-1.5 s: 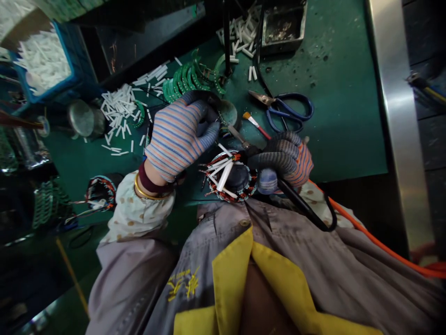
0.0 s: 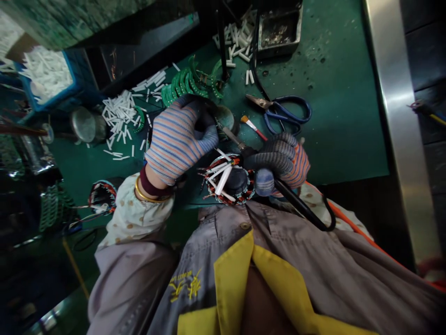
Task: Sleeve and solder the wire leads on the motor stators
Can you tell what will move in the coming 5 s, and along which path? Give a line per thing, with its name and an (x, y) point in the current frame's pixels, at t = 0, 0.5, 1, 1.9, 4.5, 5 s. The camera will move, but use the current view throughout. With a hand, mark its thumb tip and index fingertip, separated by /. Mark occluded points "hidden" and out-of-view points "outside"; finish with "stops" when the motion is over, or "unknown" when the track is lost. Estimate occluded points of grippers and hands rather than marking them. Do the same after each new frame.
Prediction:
black soldering iron: (268, 169) (381, 161) (321, 5) (288, 29) stops
black marker with blue cap: (147, 150) (147, 150) (147, 150) (148, 141) hidden (142, 190)
blue-handled snips: (277, 112) (277, 112) (277, 112) (279, 127) (283, 123) (283, 123)
left hand: (212, 128)/(204, 127) (213, 127)/(206, 129) (223, 123)/(210, 130) (146, 137)/(145, 141) (215, 112)/(218, 104) (119, 121)/(128, 112)
right hand: (243, 178)/(241, 166) (345, 165)/(344, 122) (296, 33)/(281, 52) (275, 138)/(277, 106) unknown

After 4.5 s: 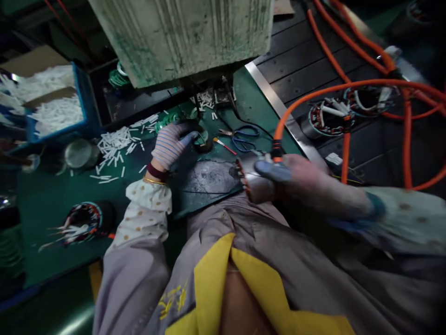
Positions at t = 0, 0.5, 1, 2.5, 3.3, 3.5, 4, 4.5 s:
white insulating sleeve: hidden hidden hidden (170, 174) (182, 152) (188, 152) (190, 154) hidden
left hand: (196, 135)/(198, 132) (127, 142)/(130, 140) (157, 137)/(149, 147) (187, 160)/(190, 163) (184, 146)/(185, 148) (189, 147)/(190, 149) (194, 144)/(194, 151) (201, 148)/(198, 142)

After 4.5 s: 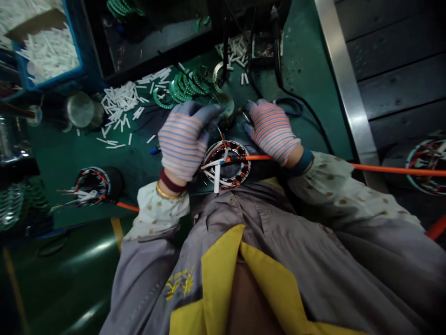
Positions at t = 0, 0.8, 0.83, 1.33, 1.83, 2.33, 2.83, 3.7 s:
black soldering iron: (276, 42) (276, 42) (276, 42) (307, 103) (253, 146) (266, 163) (264, 164) hidden
motor stator with orange cable: (228, 165) (228, 165) (228, 165) (229, 167) (229, 167) (228, 156) stops
left hand: (221, 121)/(218, 112) (218, 125)/(222, 118) (220, 132)/(225, 125) (237, 138)/(218, 147) (225, 128)/(221, 135) (227, 126)/(218, 124) (225, 126)/(218, 127) (222, 120)/(214, 126)
right hand: (247, 128)/(244, 114) (252, 116)/(249, 107) (255, 107)/(251, 100) (255, 105)/(245, 103) (233, 137)/(227, 124) (246, 158)/(240, 157) (243, 160)/(237, 159) unknown

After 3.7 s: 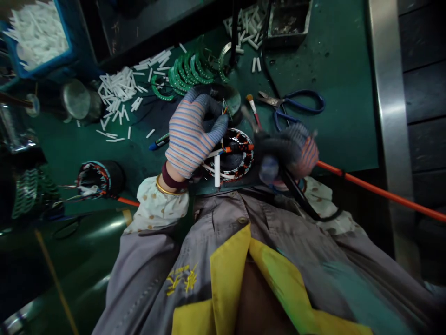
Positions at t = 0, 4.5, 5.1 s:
left hand: (225, 116)/(216, 123) (223, 110)/(213, 116) (220, 111)/(213, 112)

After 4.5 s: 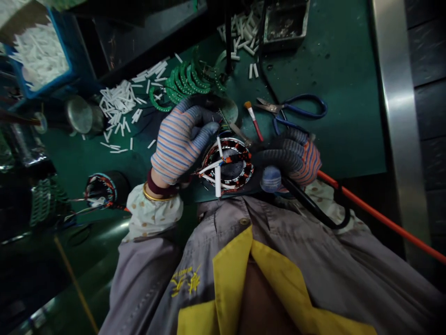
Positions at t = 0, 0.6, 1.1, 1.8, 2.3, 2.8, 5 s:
black soldering iron: hidden (271, 169) (272, 169) (253, 153) (270, 168) (257, 142) hidden

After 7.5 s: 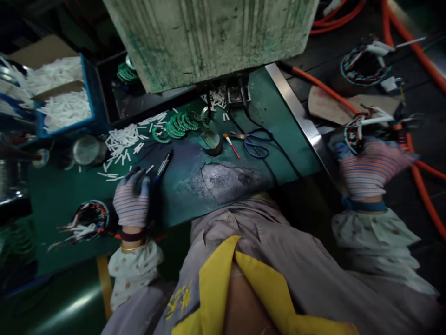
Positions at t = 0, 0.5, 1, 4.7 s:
left hand: (149, 178)/(148, 169) (122, 180)/(116, 172) (107, 173)/(86, 164) (163, 129)/(157, 136)
right hand: (352, 118)/(353, 144) (243, 147)/(245, 139) (237, 153)/(239, 145) (229, 191)/(241, 186)

